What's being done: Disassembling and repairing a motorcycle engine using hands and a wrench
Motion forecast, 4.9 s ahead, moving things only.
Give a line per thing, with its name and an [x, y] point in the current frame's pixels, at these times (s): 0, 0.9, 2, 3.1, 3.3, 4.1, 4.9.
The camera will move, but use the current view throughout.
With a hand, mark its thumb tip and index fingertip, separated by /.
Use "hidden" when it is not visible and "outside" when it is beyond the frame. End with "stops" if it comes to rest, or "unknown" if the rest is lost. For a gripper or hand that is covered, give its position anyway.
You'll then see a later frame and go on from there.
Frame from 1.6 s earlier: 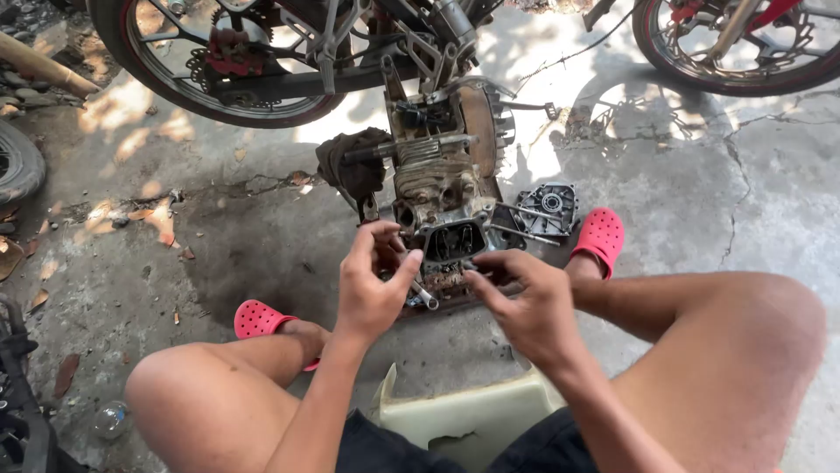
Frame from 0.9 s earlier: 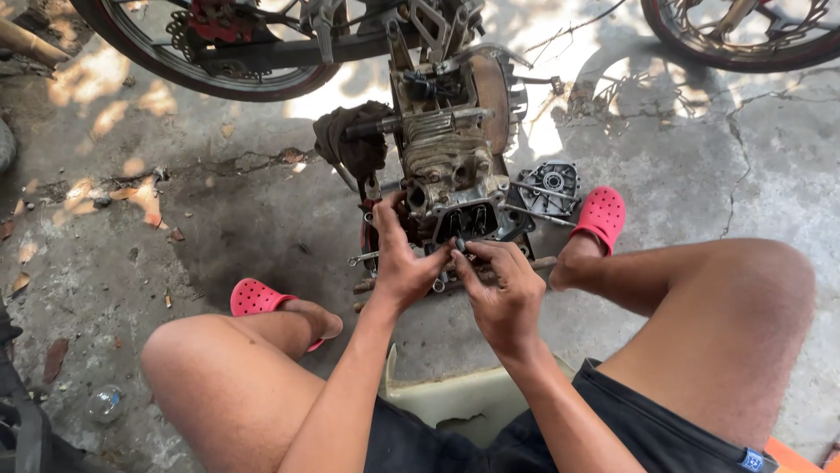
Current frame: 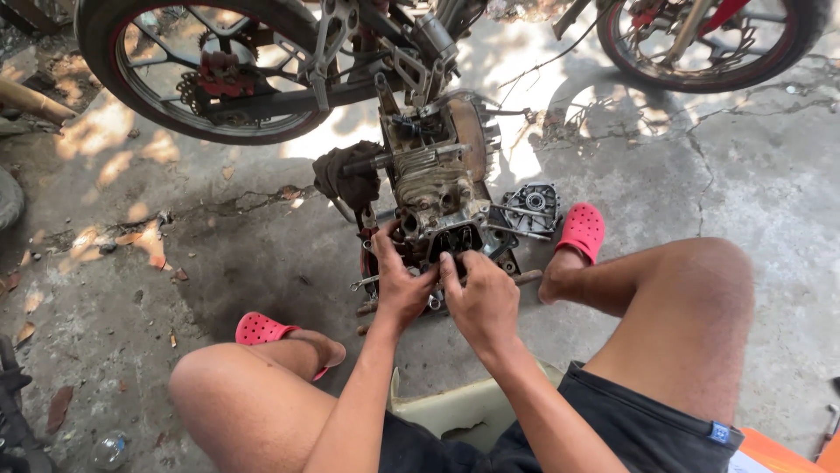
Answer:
left hand: [441, 261]/[401, 221] [443, 263]/[405, 226] [441, 267]/[404, 224] [447, 264]/[402, 224] [446, 265]/[403, 224] [447, 264]/[402, 222] [300, 169]/[308, 172]
right hand: [442, 256]/[462, 273] [458, 257]/[463, 282] [443, 266]/[469, 262] [454, 260]/[472, 278] [452, 265]/[467, 253] [450, 262]/[471, 288] [483, 314]/[489, 310]

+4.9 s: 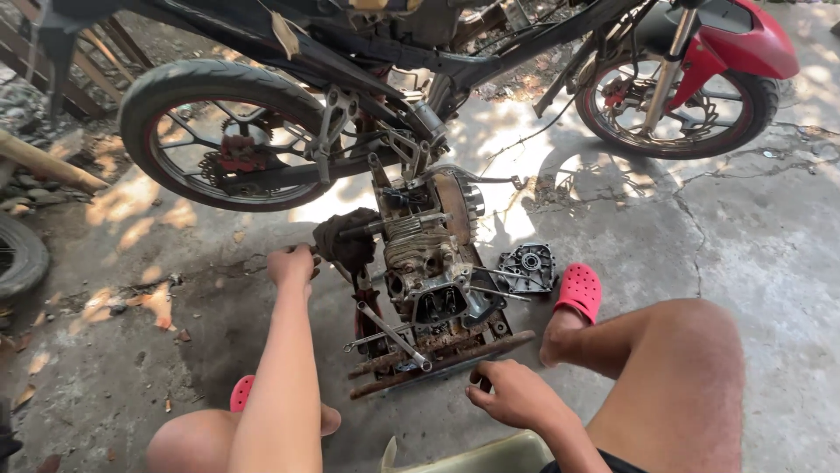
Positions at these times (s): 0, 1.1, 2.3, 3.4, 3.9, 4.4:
dark olive rag: [344, 239] [391, 407] [468, 392] [441, 351] [460, 365] [473, 416]
left hand: [303, 247]/[310, 249] [372, 405]/[360, 381] [433, 392]/[446, 392] [431, 389]/[439, 376] [444, 423]/[451, 427] [391, 356]/[413, 366]
right hand: [476, 393]/[482, 388] [393, 400]/[401, 367] [482, 350]/[470, 331] [434, 368]/[448, 317] [489, 373]/[480, 314] [506, 369]/[519, 338]

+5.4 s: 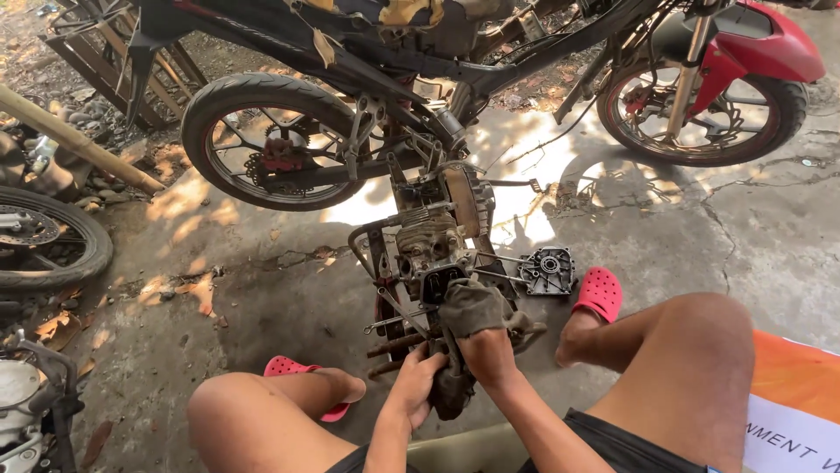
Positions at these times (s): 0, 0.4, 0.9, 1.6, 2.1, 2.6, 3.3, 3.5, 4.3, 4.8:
dark olive rag: [469, 328] [465, 322] [464, 320] [464, 317] [468, 321] [462, 328] [456, 315] [456, 314] [462, 328] [469, 328]
right hand: [462, 324]/[468, 322] [466, 318]/[469, 320] [458, 308]/[454, 290] [466, 319]/[462, 302] [470, 328]/[467, 312] [452, 322]/[449, 299] [456, 327]/[466, 327] [451, 330]/[463, 332] [453, 350]/[458, 343] [466, 358]/[471, 350]

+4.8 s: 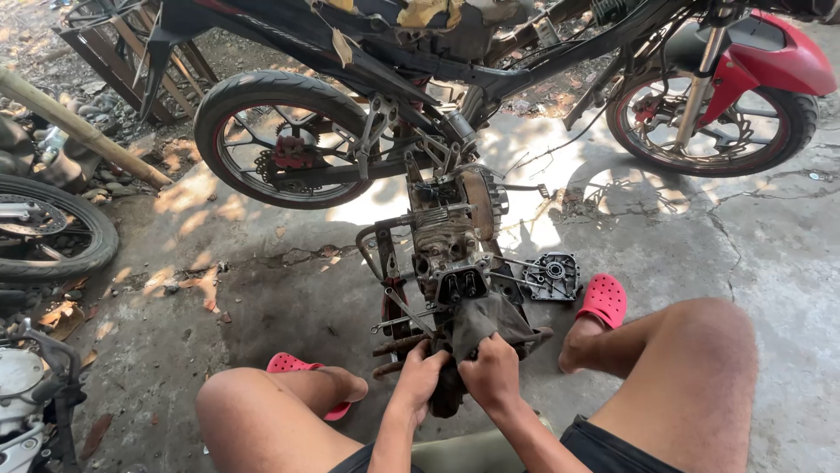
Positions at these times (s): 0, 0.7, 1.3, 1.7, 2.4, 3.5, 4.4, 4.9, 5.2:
dark olive rag: [475, 331] [478, 325] [480, 334] [465, 342] [465, 341] [466, 338] [466, 329] [468, 378] [478, 397]
left hand: [442, 355]/[449, 343] [439, 353]/[447, 342] [444, 356]/[451, 344] [450, 359]/[457, 346] [448, 359]/[455, 344] [449, 352]/[455, 338] [441, 355]/[446, 346] [480, 411]/[473, 364] [457, 390]/[471, 367]
right hand: [472, 361]/[477, 353] [460, 355]/[467, 352] [475, 359]/[487, 358] [477, 342]/[490, 337] [485, 343]/[497, 338] [471, 352]/[488, 347] [444, 353]/[460, 356] [469, 349]/[471, 382] [488, 339]/[494, 359]

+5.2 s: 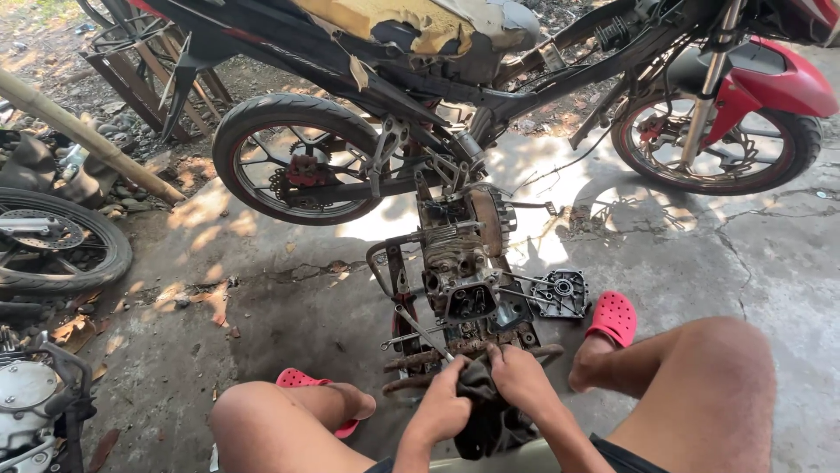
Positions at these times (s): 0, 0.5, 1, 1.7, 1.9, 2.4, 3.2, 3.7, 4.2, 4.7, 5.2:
dark olive rag: [486, 407] [455, 357] [417, 281] [340, 319] [352, 323] [402, 320] [389, 316] stops
left hand: [464, 401]/[478, 378] [389, 365]/[408, 319] [365, 360]/[375, 308] [335, 313]/[339, 310] [352, 319]/[356, 315] [418, 339]/[398, 305] [439, 321]/[440, 309] [443, 333]/[436, 310] [443, 331]/[444, 309] [455, 332]/[436, 310] [454, 330]/[438, 310]
right hand: [493, 349]/[500, 369] [464, 364]/[456, 339] [437, 319]/[429, 252] [426, 349]/[430, 343] [421, 348]/[430, 337] [468, 331]/[485, 339] [462, 332]/[458, 303] [457, 343]/[458, 303] [461, 340]/[463, 308] [465, 332]/[461, 303] [463, 333]/[461, 303]

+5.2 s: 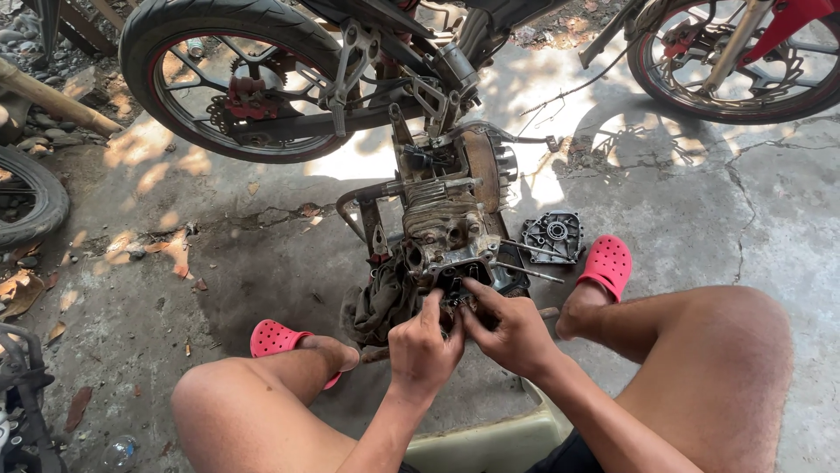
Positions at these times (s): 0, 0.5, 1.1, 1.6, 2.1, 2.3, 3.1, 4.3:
left hand: [457, 312]/[437, 290] [443, 312]/[435, 289] [443, 299]/[439, 294] [444, 296]/[442, 292] [438, 296]/[436, 292] [437, 295]/[437, 292] [428, 292]/[428, 291] [429, 292]/[429, 292]
right hand: [468, 317]/[465, 282] [468, 309]/[471, 281] [463, 306]/[453, 316] [459, 296]/[456, 307] [453, 289]/[456, 302] [448, 289]/[453, 299] [456, 301]/[463, 295] [457, 303]/[457, 304]

